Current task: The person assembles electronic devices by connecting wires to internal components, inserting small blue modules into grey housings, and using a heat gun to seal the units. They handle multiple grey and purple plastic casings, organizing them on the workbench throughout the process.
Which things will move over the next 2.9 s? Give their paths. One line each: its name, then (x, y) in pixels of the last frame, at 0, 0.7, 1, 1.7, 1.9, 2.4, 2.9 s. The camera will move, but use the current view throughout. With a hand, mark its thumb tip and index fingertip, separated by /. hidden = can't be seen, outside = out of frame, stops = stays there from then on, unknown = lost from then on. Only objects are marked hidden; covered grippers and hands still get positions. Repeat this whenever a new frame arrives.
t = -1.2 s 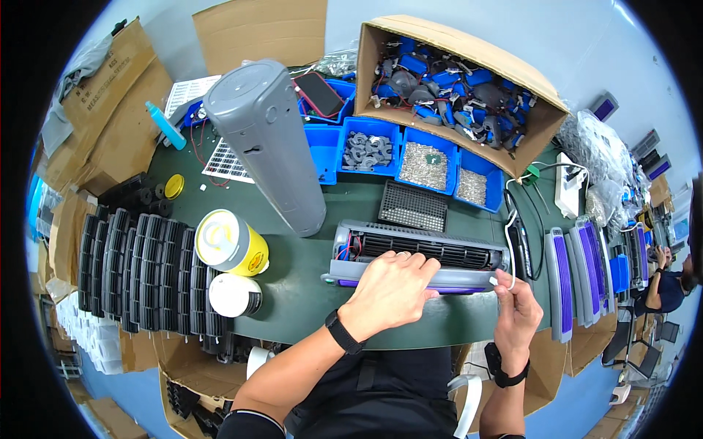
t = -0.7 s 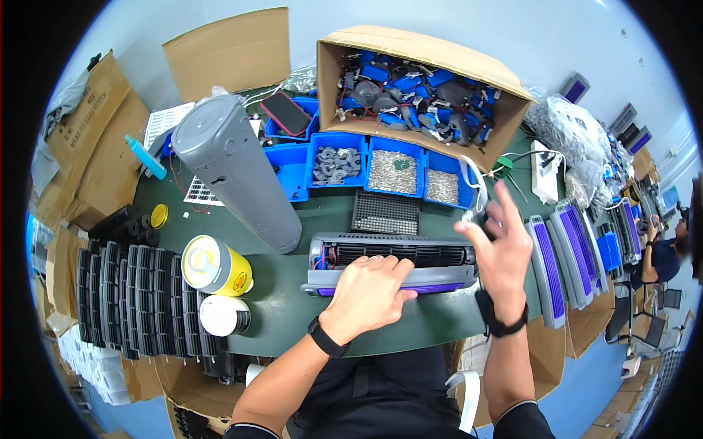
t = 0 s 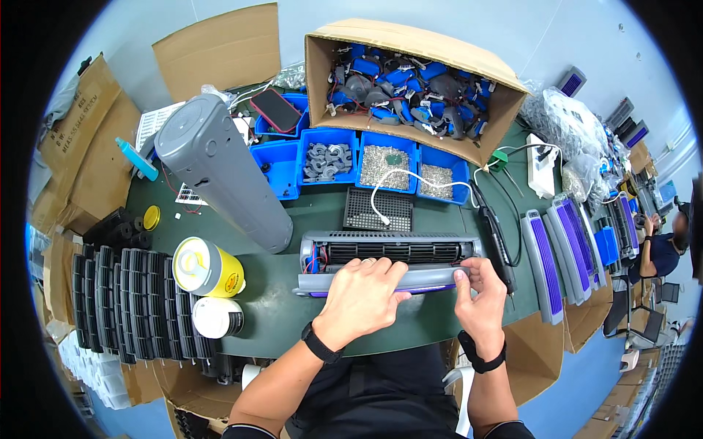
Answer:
grey and purple casing cover: (390, 281) (390, 307) stops
left hand: (404, 296)/(398, 272) (410, 321)/(404, 297) stops
right hand: (459, 273)/(464, 265) (467, 300)/(469, 294) (465, 297)/(463, 284) (466, 300)/(460, 296) (466, 299)/(460, 297) (467, 299)/(460, 296) (473, 301)/(470, 281)

